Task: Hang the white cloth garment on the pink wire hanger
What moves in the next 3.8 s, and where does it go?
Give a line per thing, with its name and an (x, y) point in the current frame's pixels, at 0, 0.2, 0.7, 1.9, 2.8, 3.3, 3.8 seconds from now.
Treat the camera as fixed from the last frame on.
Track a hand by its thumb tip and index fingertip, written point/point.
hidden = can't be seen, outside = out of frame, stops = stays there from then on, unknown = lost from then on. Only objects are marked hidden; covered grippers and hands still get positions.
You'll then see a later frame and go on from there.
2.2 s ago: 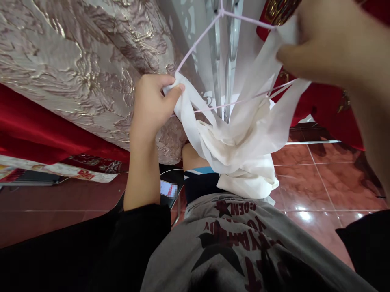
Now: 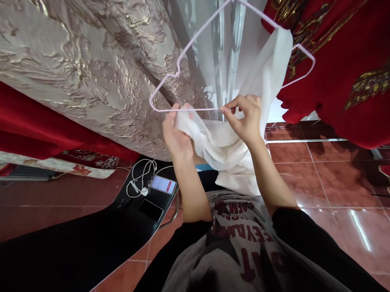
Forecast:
white cloth garment: (235, 146) (235, 147) (243, 137) (244, 139) (246, 144) (238, 147) (231, 148)
pink wire hanger: (232, 105) (229, 107) (235, 101) (243, 103) (243, 101) (247, 100) (239, 106)
left hand: (169, 110)/(178, 107) (181, 104)/(190, 112) (187, 104)/(195, 113) (186, 103)/(193, 112) (190, 102)/(197, 113) (196, 103)/(201, 115) (201, 108)/(203, 115)
right hand: (222, 108)/(228, 112) (221, 109)/(224, 114) (276, 91)/(287, 68) (287, 95)/(306, 113) (362, 105)/(336, 101) (284, 92)/(266, 95) (238, 101)/(234, 111)

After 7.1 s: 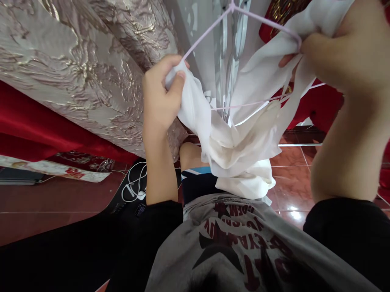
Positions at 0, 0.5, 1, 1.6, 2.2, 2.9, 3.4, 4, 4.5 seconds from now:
white cloth garment: (241, 138) (242, 140) (237, 154) (237, 155) (238, 149) (237, 156) (248, 145) stops
pink wire hanger: (241, 105) (242, 99) (239, 108) (241, 110) (241, 113) (235, 112) (241, 109) (239, 111) (238, 115)
left hand: (187, 76)/(192, 69) (194, 79)/(190, 79) (207, 111)/(180, 85) (214, 117)/(194, 97) (191, 88)/(192, 97) (197, 112)/(201, 112) (202, 106)/(201, 114) (199, 107)/(197, 116) (193, 105)/(193, 115)

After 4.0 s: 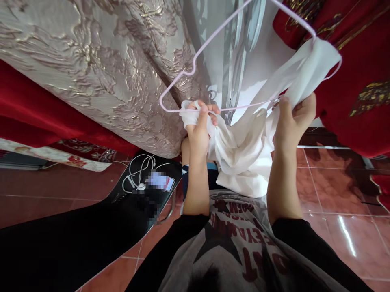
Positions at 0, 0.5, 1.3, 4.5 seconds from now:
white cloth garment: (250, 142) (252, 142) (241, 145) (243, 139)
right hand: (285, 98)/(286, 99) (305, 70)/(284, 87) (273, 91)/(251, 89) (313, 72)/(322, 73)

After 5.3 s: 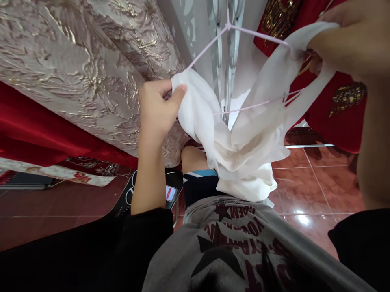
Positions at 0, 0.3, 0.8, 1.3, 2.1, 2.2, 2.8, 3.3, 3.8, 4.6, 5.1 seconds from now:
white cloth garment: (241, 144) (234, 143) (231, 144) (230, 146) (229, 148) (231, 148) (238, 139) (238, 142) (246, 135) (231, 150) (221, 146)
pink wire hanger: (239, 109) (231, 110) (233, 105) (230, 111) (231, 114) (229, 115) (229, 111) (230, 111) (233, 111) (234, 113) (236, 115)
left hand: (187, 90)/(178, 108) (182, 86)/(182, 100) (190, 84)/(179, 100) (202, 117)/(176, 99) (147, 118)/(130, 108) (160, 125)/(146, 118) (197, 115)/(196, 118) (198, 115)/(197, 118) (196, 114)/(195, 116) (206, 121)/(200, 117) (175, 103)/(169, 87)
right hand: (315, 41)/(305, 60) (262, 97)/(267, 54) (267, 69)/(262, 69) (221, 115)/(221, 117) (221, 114)/(228, 121) (220, 114)/(226, 121) (276, 99)/(297, 83) (255, 103)/(256, 109) (325, 33)/(315, 42) (234, 113)/(234, 119) (234, 116)/(240, 125)

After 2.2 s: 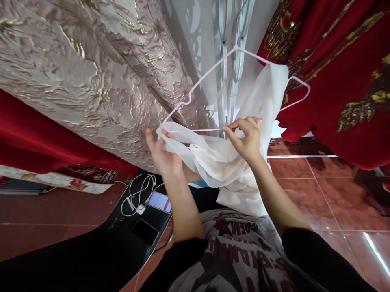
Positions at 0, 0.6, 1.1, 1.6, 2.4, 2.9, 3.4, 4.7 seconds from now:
white cloth garment: (235, 161) (243, 154) (243, 156) (251, 149) (234, 163) (225, 159) (231, 164) (236, 160)
pink wire hanger: (233, 127) (234, 125) (234, 125) (238, 125) (238, 125) (240, 127) (242, 129) (232, 124)
left hand: (163, 136)/(149, 128) (201, 128)/(199, 130) (202, 127)/(200, 130) (200, 127)/(199, 129) (210, 133)/(203, 129) (179, 116)/(174, 101) (202, 96)/(193, 78) (192, 100)/(181, 78)
right hand: (223, 127)/(229, 133) (282, 114)/(303, 99) (260, 117)/(261, 122) (329, 52)/(320, 61) (238, 125)/(238, 131) (238, 128)/(244, 137) (242, 129)/(245, 135) (264, 98)/(287, 94)

